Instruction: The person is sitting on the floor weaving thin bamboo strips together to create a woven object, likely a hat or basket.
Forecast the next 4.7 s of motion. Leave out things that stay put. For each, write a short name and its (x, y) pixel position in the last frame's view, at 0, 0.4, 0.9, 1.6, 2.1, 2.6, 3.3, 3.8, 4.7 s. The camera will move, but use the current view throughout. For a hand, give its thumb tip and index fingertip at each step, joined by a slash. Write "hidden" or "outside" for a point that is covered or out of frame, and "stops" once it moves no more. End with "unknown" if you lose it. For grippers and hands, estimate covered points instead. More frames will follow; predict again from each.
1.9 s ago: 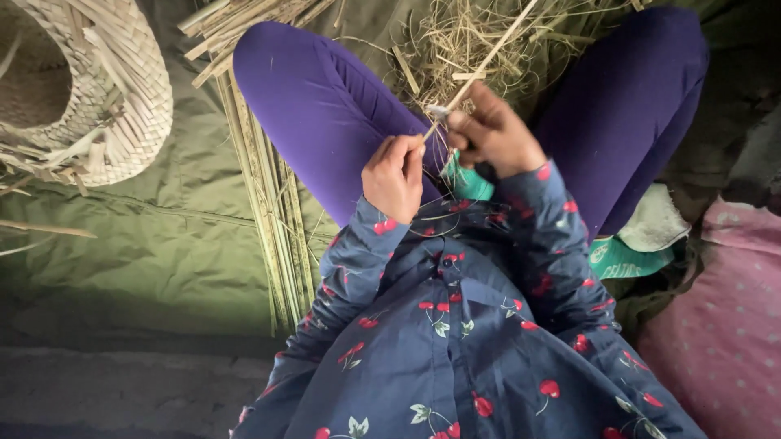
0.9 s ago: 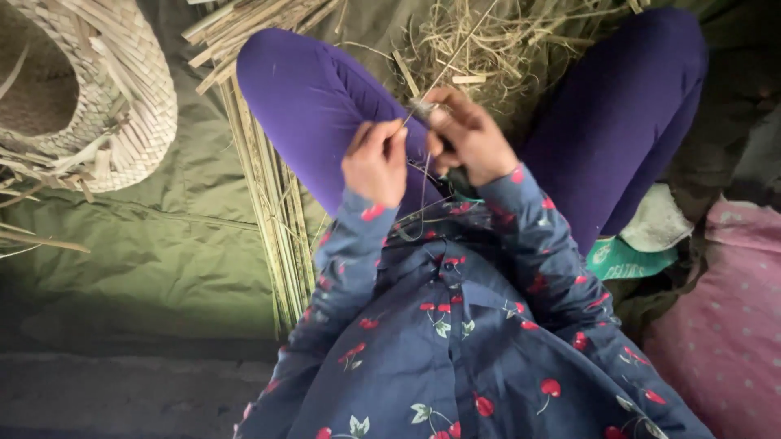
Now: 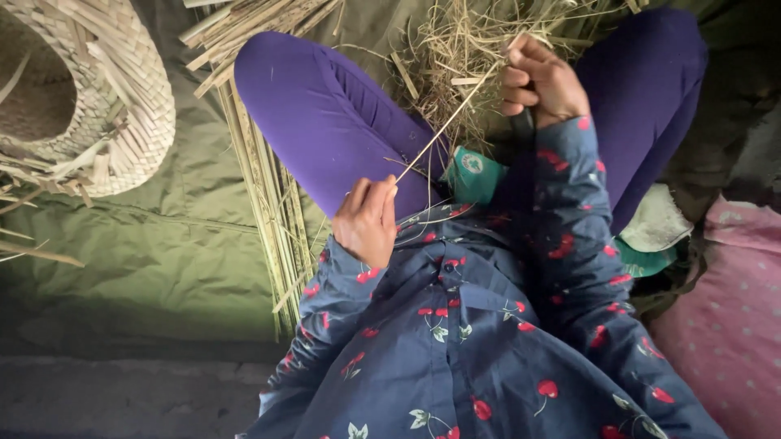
small knife with curved dark handle: (522, 85) (500, 102) (450, 146) (577, 47) (479, 130) (601, 53) (506, 110) (579, 81) (618, 64)
thin pale bamboo strip: (409, 168) (426, 96) (458, 112) (445, 125) (488, 86) (499, 125) (487, 106) (478, 112) (465, 117)
left hand: (391, 190)/(392, 180) (373, 175)/(376, 164) (425, 159)/(428, 163) (391, 199)/(399, 192) (435, 164)/(444, 163) (414, 208)/(422, 206) (412, 195)/(421, 194) (400, 201)/(406, 201) (388, 212)/(390, 216)
right hand: (515, 54)/(517, 50) (490, 89)/(465, 65) (451, 140)/(440, 122) (572, 49)/(571, 20) (474, 130)/(470, 111) (597, 39)/(599, 27) (500, 107)/(488, 95) (573, 74)/(572, 22) (617, 46)/(616, 26)

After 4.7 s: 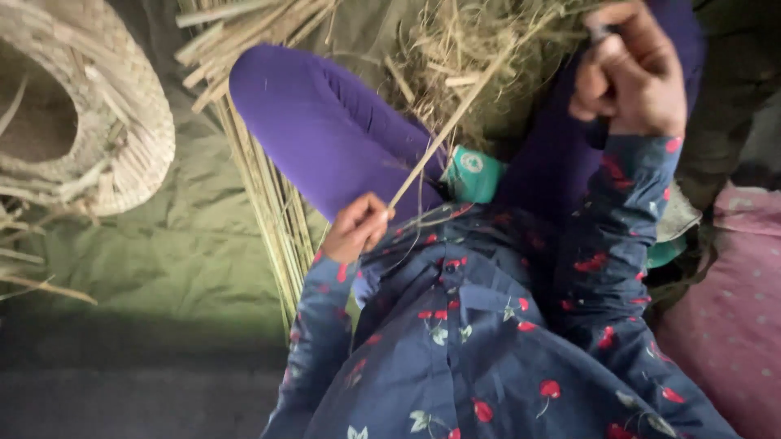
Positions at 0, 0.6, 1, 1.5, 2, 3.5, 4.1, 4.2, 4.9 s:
small knife with curved dark handle: (603, 59) (640, 42) (553, 81) (590, 64) (518, 91) (460, 150) (541, 69) (540, 69) (498, 148)
thin pale bamboo strip: (456, 117) (454, 145) (464, 108) (469, 123) (359, 181) (474, 84) (486, 120) (484, 124) (434, 87)
left hand: (383, 215)/(385, 219) (386, 220)/(390, 224) (386, 205)/(389, 203) (396, 207)/(394, 207) (324, 207)/(304, 161) (436, 164)/(444, 150) (412, 224)/(427, 210) (406, 231)/(421, 216) (444, 132)/(447, 121)
right hand: (602, 41)/(599, 21) (654, 14)/(647, 12) (527, 73)/(559, 22) (568, 44)/(577, 38) (483, 103)/(493, 72) (455, 143)/(454, 136) (539, 69)/(538, 60) (539, 69)/(539, 59) (466, 160)/(480, 176)

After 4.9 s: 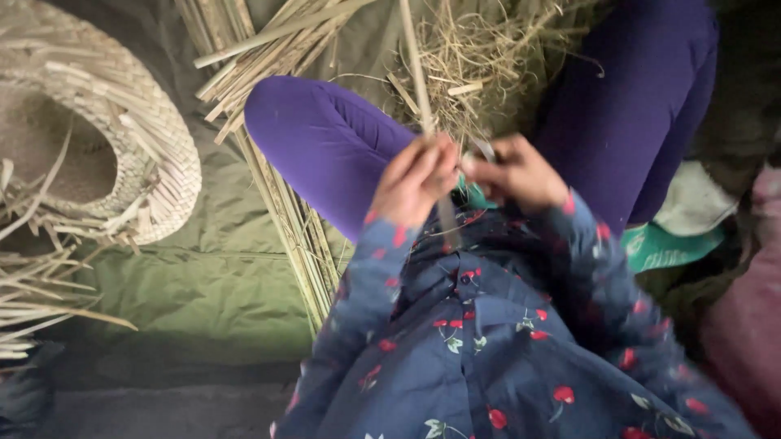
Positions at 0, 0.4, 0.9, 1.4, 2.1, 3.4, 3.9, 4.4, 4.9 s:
small knife with curved dark handle: (491, 159) (537, 169) (675, 16) (650, 11) (534, 86) (574, 64) (578, 65) (581, 61) (563, 52)
thin pale bamboo strip: (425, 110) (451, 82) outside outside hidden hidden hidden hidden hidden
wider greenish bamboo strip: (287, 28) (287, 28) (324, 27) (295, 59) (455, 98) (588, 103) (604, 101) (601, 102) (571, 123)
left hand: (438, 150)/(440, 139) (454, 83)/(461, 69) (339, 38)/(334, 22) (334, 37)/(341, 16) (406, 169)/(412, 161) (427, 191)/(432, 173) (433, 194)/(438, 176) (428, 194)/(432, 177) (446, 207)/(448, 187)
right hand: (462, 174)/(478, 187) (505, 160)/(508, 148) outside outside (531, 68)/(531, 48) (573, 19)/(565, 43) (582, 17)/(574, 36) (588, 17)/(574, 41) (541, 36)/(539, 52)

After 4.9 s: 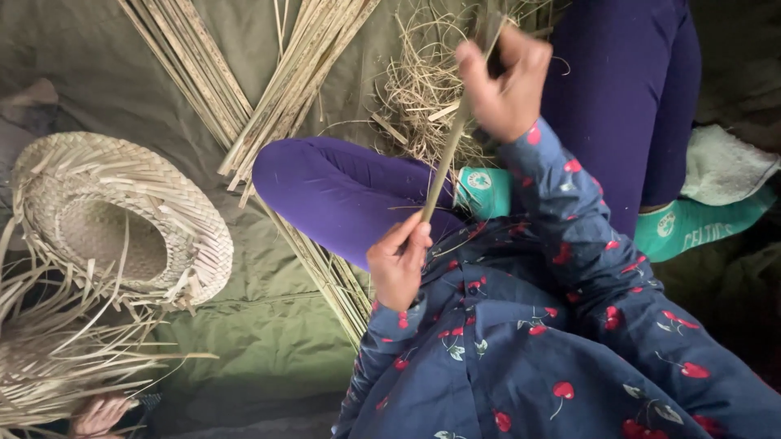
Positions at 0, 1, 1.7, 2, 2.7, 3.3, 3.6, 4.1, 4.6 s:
small knife with curved dark handle: (491, 55) hidden (461, 179) (469, 146) (463, 167) (489, 153) (519, 107) (487, 95) (481, 104)
wider greenish bamboo strip: (444, 165) (426, 159) (359, 167) (384, 161) (366, 126) (357, 215) (407, 195) (413, 190) (410, 204)
left hand: (425, 229)/(423, 209) (426, 226)/(442, 238) (361, 188)/(375, 185) (374, 185)/(395, 192) (425, 172)/(420, 158) (419, 161)/(426, 158) (410, 223)/(421, 210) (403, 204)/(414, 200) (401, 214)/(411, 210)
right hand: (462, 47)/(469, 61) (426, 128)/(438, 153) (443, 183)/(459, 188) (459, 162)/(473, 149) (434, 152)/(428, 140) (469, 133)/(466, 126) (479, 115)/(475, 111) (478, 103)/(468, 54) (449, 124)/(476, 114)

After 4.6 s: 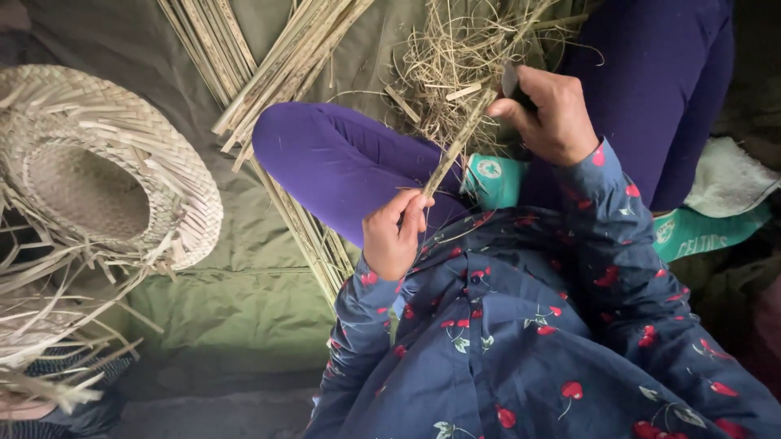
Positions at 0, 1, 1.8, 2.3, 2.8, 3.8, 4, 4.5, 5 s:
small knife with curved dark handle: (520, 95) (523, 99) (522, 99) (520, 99) (519, 99) (498, 123) hidden hidden hidden
wider greenish bamboo strip: (430, 193) (418, 210) (418, 213) (415, 214) (417, 213) (449, 179) (471, 153) (456, 158) (477, 159)
left hand: (419, 201)/(429, 199) (419, 209)/(428, 205) (414, 216)/(423, 207) (415, 214)/(425, 213) (416, 214)/(426, 213) (441, 188)/(453, 196) (464, 166)/(480, 156) (447, 177)/(462, 188) (459, 220)/(473, 234)
right hand: (483, 113)/(512, 105) (491, 123)/(517, 113) (492, 125)/(519, 116) (487, 127)/(514, 115) (488, 126)/(517, 114) (471, 134)/(500, 139) (497, 90)/(495, 109) (472, 102)/(477, 129) (529, 20)/(508, 59)

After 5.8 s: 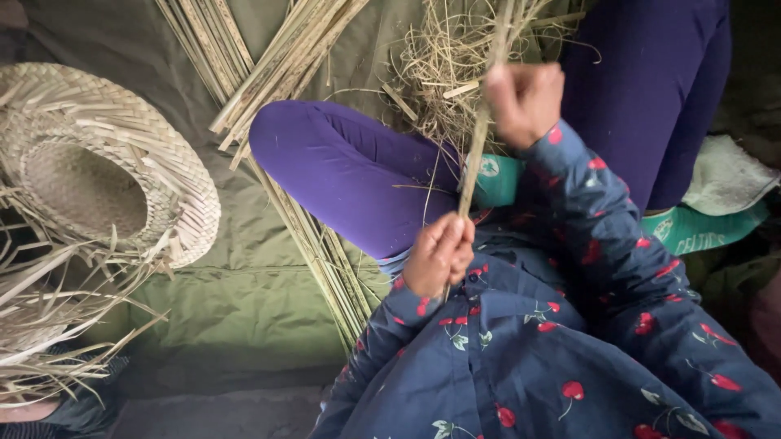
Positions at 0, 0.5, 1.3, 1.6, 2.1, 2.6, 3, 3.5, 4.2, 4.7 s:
small knife with curved dark handle: hidden hidden (508, 117) (529, 58) (518, 61) (478, 129) (450, 154) (473, 124) (559, 43) (448, 163)
wider greenish bamboo strip: (476, 152) (422, 126) (416, 115) (428, 129) (433, 121) (442, 75) (451, 81) (462, 94) (417, 152) (455, 77)
left hand: (459, 218)/(466, 235) (418, 160)/(438, 164) (387, 164)/(383, 145) (380, 192)/(379, 175) (402, 173)/(390, 146) (420, 145)/(434, 134) (423, 148)/(435, 146) (426, 175)/(440, 164) (380, 255)/(394, 241) (423, 165)/(427, 161)
right hand: (491, 72)/(489, 105) (455, 141)/(486, 164) (492, 113)/(478, 94) (520, 21)/(535, 3) (495, 40)/(506, 16) (465, 122)/(448, 97) (443, 141)/(425, 127) (467, 116)/(459, 107) outside/(557, 7) (438, 153)/(420, 138)

